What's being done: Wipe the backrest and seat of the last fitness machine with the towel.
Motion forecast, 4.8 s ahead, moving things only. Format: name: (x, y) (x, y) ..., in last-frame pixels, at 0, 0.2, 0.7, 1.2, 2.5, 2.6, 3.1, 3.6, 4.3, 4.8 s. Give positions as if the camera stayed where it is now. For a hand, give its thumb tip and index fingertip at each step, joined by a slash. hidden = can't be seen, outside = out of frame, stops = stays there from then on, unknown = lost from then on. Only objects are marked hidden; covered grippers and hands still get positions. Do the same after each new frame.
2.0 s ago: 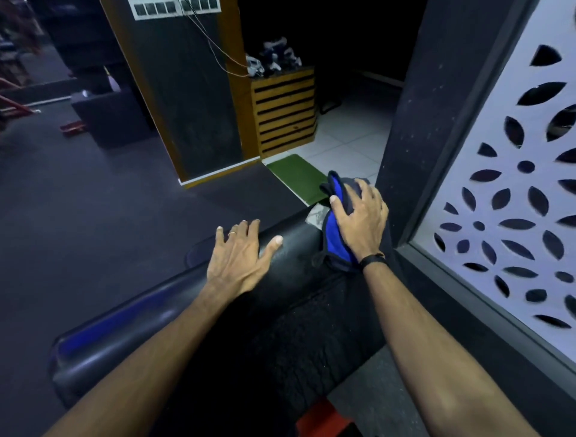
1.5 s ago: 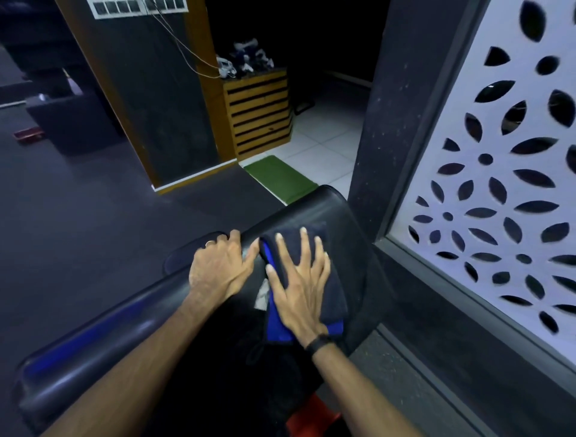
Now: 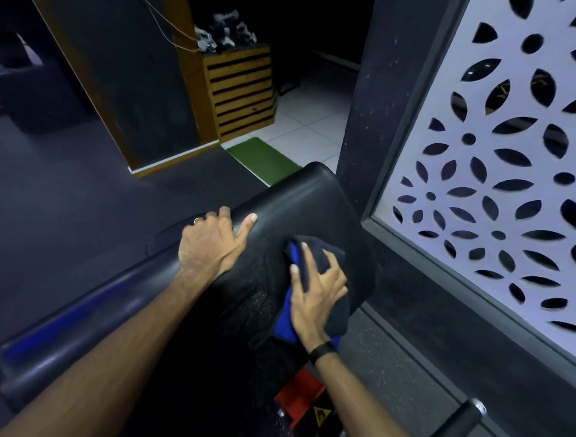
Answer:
blue and grey towel: (311, 293) (316, 237) (359, 281) (282, 262) (274, 280) (279, 279) (313, 247) (217, 319) (322, 272) (224, 325)
left hand: (254, 218)/(224, 222) (254, 215)/(225, 218) (256, 217)/(224, 222) (249, 220)/(224, 226) (230, 207)/(228, 208) (222, 213)/(216, 209) (171, 243)/(144, 247) (153, 244)/(147, 237) (191, 258)/(162, 241) (194, 260)/(166, 244)
right hand: (296, 264)/(305, 245) (297, 211)/(303, 191) (364, 257)/(373, 252) (261, 230)/(269, 210) (256, 255)/(263, 228) (261, 260)/(267, 230) (311, 220)/(323, 209) (183, 305)/(183, 271) (324, 245)/(335, 236) (199, 303)/(214, 272)

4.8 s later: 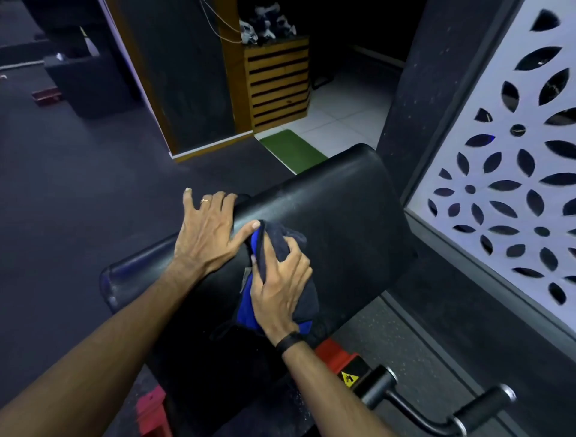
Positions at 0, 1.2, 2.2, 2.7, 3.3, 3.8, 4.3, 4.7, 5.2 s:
blue and grey towel: (276, 278) (281, 278) (281, 279) (281, 277) (366, 271) (310, 318) (283, 269) (355, 274) (263, 279)
left hand: (256, 217)/(228, 205) (260, 219)/(232, 213) (260, 220)/(232, 213) (259, 221)/(230, 213) (253, 219)/(229, 212) (255, 219)/(229, 213) (253, 218)/(227, 215) (251, 211)/(225, 210) (217, 216)/(202, 210)
right hand: (256, 257)/(269, 231) (260, 259)/(271, 235) (260, 257)/(272, 236) (260, 260)/(270, 236) (370, 247)/(381, 241) (305, 306)/(316, 275) (275, 246)/(291, 221) (355, 249)/(369, 238) (254, 268)/(256, 234)

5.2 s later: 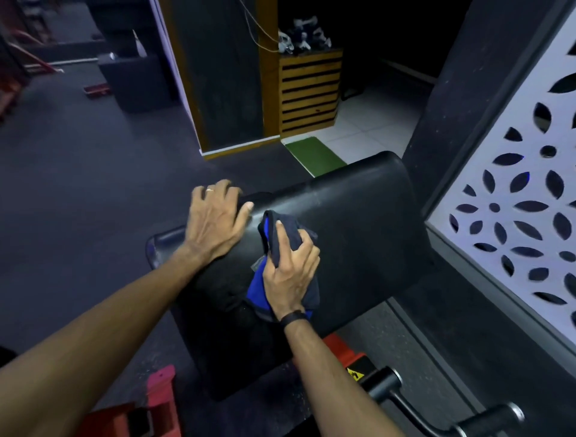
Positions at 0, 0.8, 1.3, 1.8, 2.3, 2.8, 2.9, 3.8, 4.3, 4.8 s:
blue and grey towel: (284, 266) (249, 317) (213, 336) (336, 284) (244, 337) (257, 337) (241, 363) (250, 353) (227, 287) (186, 269)
left hand: (249, 204)/(235, 198) (182, 211)/(174, 210) (195, 222)/(185, 210) (216, 235)/(216, 211) (204, 225)/(199, 206) (203, 222)/(195, 210) (201, 223)/(195, 212) (195, 222)/(191, 219) (179, 215)/(178, 212) (77, 214)/(92, 212)
right hand: (276, 255)/(281, 224) (235, 310)/(234, 274) (187, 343)/(174, 306) (338, 258)/(352, 246) (233, 339)/(228, 294) (235, 339)/(247, 296) (227, 371)/(219, 328) (245, 357)/(233, 311) (206, 284)/(204, 242) (157, 275)/(143, 241)

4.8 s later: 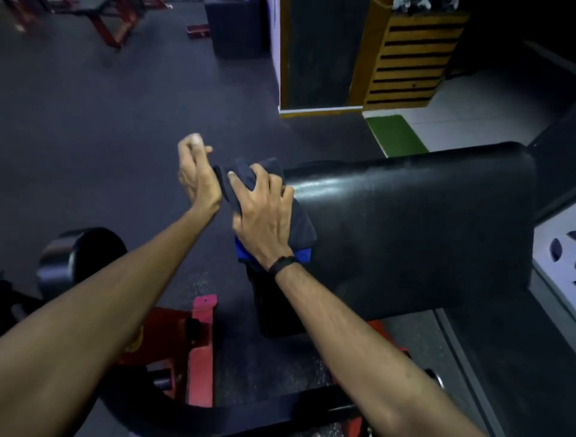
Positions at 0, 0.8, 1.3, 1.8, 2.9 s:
blue and grey towel: (268, 214) (394, 296) (304, 266) (374, 243) (434, 174)
left hand: (193, 138)/(202, 140) (311, 188)/(293, 173) (308, 188)/(302, 164) (270, 169)/(256, 146) (373, 157)/(349, 139)
right hand: (243, 213)/(238, 177) (393, 297)/(388, 265) (282, 237)/(292, 215) (361, 219)/(376, 200) (435, 140)/(442, 142)

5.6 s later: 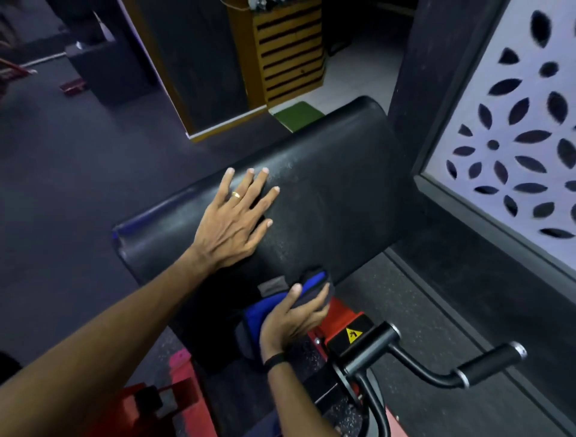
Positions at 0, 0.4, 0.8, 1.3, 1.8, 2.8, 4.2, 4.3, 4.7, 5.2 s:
blue and grey towel: (284, 311) (348, 259) (286, 253) (348, 177) (350, 172) (432, 198) (372, 136) (368, 136) (355, 160) (364, 120)
left hand: (267, 216)/(270, 183) (226, 164)/(213, 136) (204, 202)/(191, 178) (252, 247)/(232, 206) (253, 248)/(230, 202) (348, 131)/(325, 123) (349, 132)/(324, 127) (350, 125)/(328, 126) (351, 93)/(342, 105) (353, 92)/(339, 102)
right hand: (301, 282)/(329, 284) (368, 230)/(384, 232) (267, 227)/(282, 208) (340, 155)/(348, 133) (339, 155)/(343, 134) (417, 179)/(416, 157) (367, 90)/(359, 92) (363, 91)/(353, 97) (345, 128)/(340, 144) (346, 88)/(337, 98)

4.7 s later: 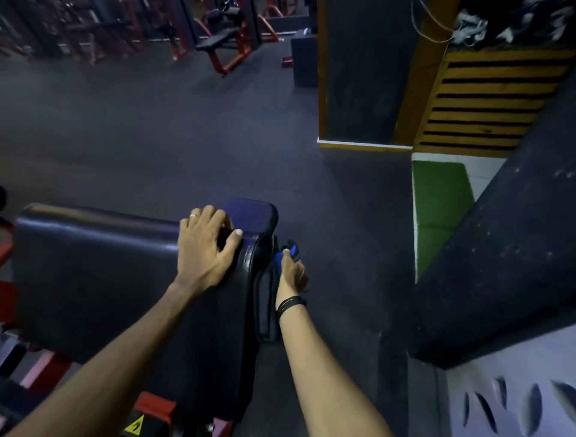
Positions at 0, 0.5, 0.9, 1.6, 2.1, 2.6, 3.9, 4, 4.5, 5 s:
blue and grey towel: (274, 288) (259, 263) (272, 248) (212, 237) (184, 233) (161, 230) (115, 220) (110, 221) (176, 220) (223, 214)
left hand: (238, 228)/(226, 232) (237, 229)/(227, 227) (215, 218)/(200, 207) (116, 253)/(118, 253) (104, 274)/(108, 277) (82, 250)/(85, 255) (73, 227)/(66, 250) (82, 223)/(74, 245) (169, 222)/(153, 248) (179, 194)/(149, 229)
right hand: (288, 249)/(288, 258) (262, 217)/(261, 217) (223, 225)/(216, 214) (176, 267)/(155, 265) (158, 254)/(125, 244) (145, 254)/(107, 245) (113, 238)/(94, 251) (99, 239)/(81, 250) (177, 239)/(157, 248) (214, 228)/(186, 226)

